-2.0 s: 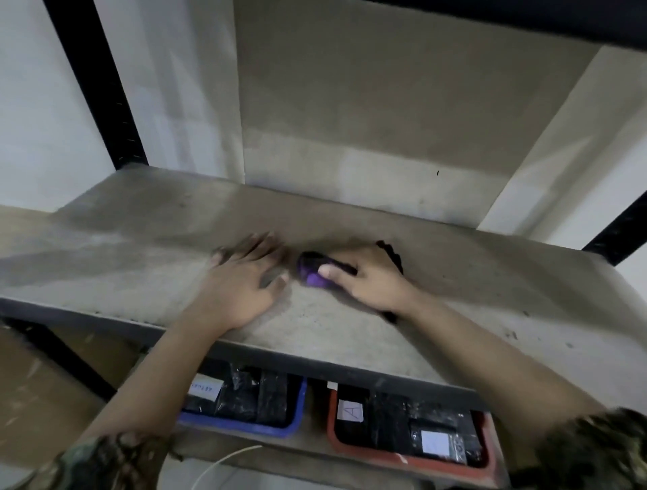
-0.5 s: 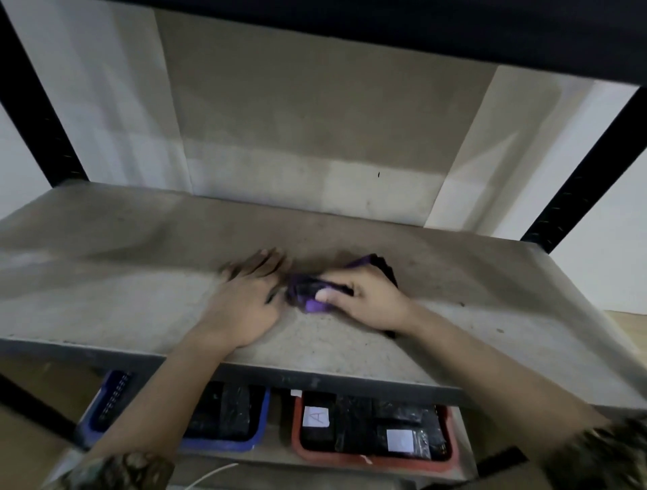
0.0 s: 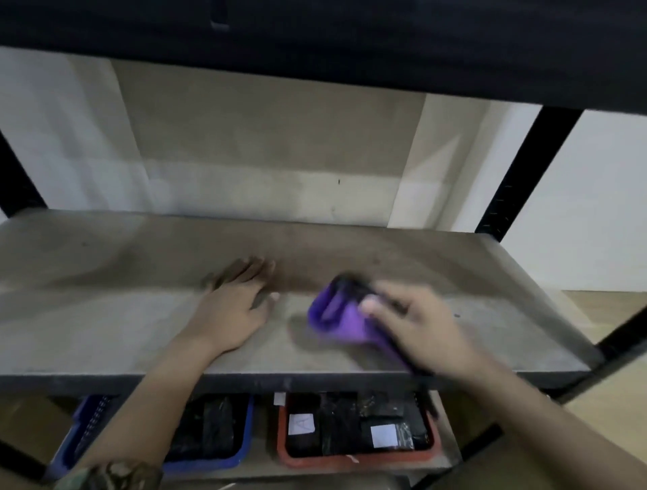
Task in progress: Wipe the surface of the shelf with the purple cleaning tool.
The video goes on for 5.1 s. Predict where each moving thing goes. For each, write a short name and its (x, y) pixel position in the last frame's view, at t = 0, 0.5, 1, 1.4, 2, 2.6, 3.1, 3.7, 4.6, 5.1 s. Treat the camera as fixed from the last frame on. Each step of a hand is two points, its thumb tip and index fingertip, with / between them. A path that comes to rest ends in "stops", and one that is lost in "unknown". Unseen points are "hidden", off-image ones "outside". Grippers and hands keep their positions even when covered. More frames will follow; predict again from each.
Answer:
purple and black cleaning cloth: (354, 318) (432, 253) (356, 264) (376, 355) (409, 313) (525, 275) (365, 253) (550, 277) (434, 239) (531, 271)
left hand: (277, 293)/(274, 258) (331, 300)/(323, 261) (320, 296)/(324, 265) (321, 298)/(324, 265) (353, 288)/(356, 262) (365, 297)/(362, 264) (363, 294)/(345, 260) (362, 291)/(348, 256) (366, 300)/(349, 260) (367, 303)/(350, 260)
right hand: (356, 299)/(367, 324) (423, 225)/(427, 240) (346, 253)/(349, 266) (361, 350)/(385, 363) (391, 330)/(376, 295) (522, 276)/(515, 249) (362, 253)/(355, 233) (550, 271)/(541, 270) (430, 238)/(431, 229) (527, 269)/(530, 269)

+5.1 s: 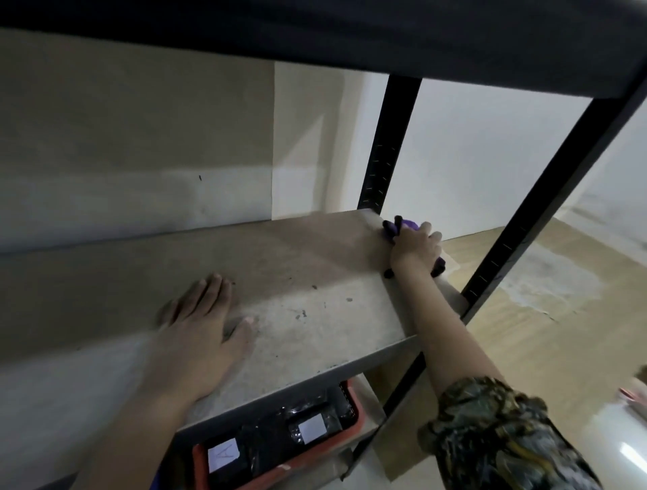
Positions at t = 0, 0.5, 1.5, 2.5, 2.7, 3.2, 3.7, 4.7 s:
purple and black cleaning cloth: (406, 236) (344, 283) (31, 376) outside outside outside outside outside
left hand: (248, 316)/(228, 267) (251, 310)/(229, 271) (32, 317)/(40, 310) outside outside outside outside outside
right hand: (403, 235)/(406, 234) (343, 297)/(333, 272) (26, 397)/(46, 318) outside outside outside outside outside

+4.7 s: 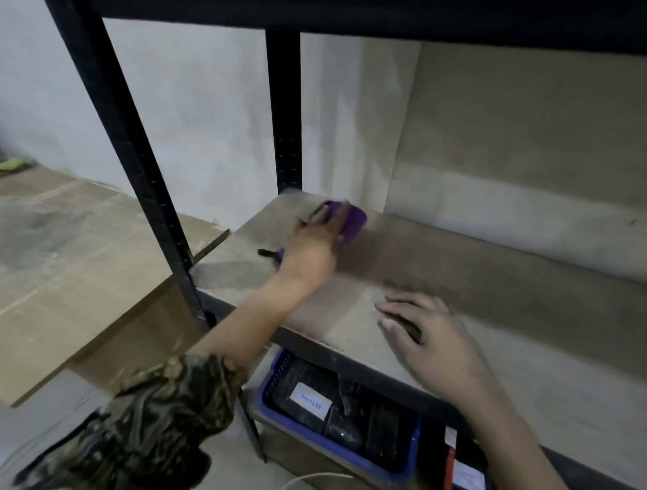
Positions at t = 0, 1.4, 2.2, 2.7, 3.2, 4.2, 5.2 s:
purple and black cleaning cloth: (332, 227) (399, 225) (336, 265) (294, 272) (230, 272) (246, 213) (243, 249)
left hand: (337, 230)/(345, 197) (403, 230)/(410, 216) (333, 266)/(352, 255) (282, 288)/(289, 269) (279, 338)/(270, 297) (280, 313)/(277, 292) (283, 321)/(283, 290)
right hand: (384, 318)/(374, 304) (387, 316)/(381, 295) (387, 320)/(379, 287) (292, 283)/(268, 248) (240, 278)/(204, 267) (243, 214)/(233, 204) (244, 250)/(232, 238)

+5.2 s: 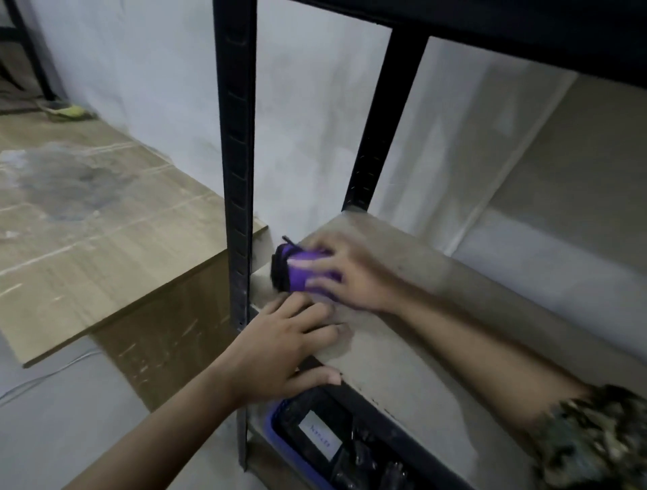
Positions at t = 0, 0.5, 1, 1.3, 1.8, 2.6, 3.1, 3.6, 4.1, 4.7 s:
purple and black cleaning cloth: (305, 270) (378, 212) (445, 248) (403, 311) (379, 336) (432, 319) (534, 311) outside outside outside
left hand: (344, 371)/(343, 329) (338, 369)/(346, 327) (339, 354)/(347, 326) (341, 298)/(339, 279) (337, 280)/(347, 270) (395, 305)/(388, 272) (424, 349)/(405, 295) (438, 343)/(412, 291) outside outside
right hand: (307, 272)/(295, 254) (380, 210)/(382, 198) (448, 246)/(453, 244) (404, 324)/(401, 304) (352, 339)/(359, 292) (416, 305)/(422, 274) (540, 309)/(534, 300) outside outside outside

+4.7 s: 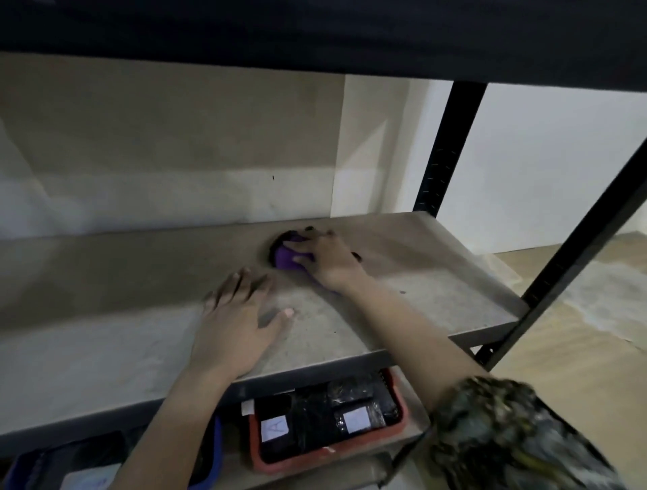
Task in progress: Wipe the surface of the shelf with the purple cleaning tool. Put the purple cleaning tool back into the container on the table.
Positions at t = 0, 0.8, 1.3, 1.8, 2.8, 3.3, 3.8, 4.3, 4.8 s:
purple and black cleaning cloth: (303, 256) (460, 232) (436, 264) (391, 289) (433, 345) (645, 481) outside (632, 334) (552, 288)
left hand: (291, 308)/(272, 269) (293, 303)/(270, 266) (295, 303)/(271, 269) (292, 306)/(272, 271) (280, 395)/(272, 363) (574, 461)/(572, 441) outside (556, 317)/(544, 307) (510, 298)/(493, 300)
right hand: (293, 252)/(285, 238) (468, 232)/(464, 227) (430, 268)/(418, 255) (379, 299)/(369, 268) (424, 338)/(438, 300) (639, 442)/(645, 434) outside (632, 317)/(629, 310) (550, 275)/(546, 270)

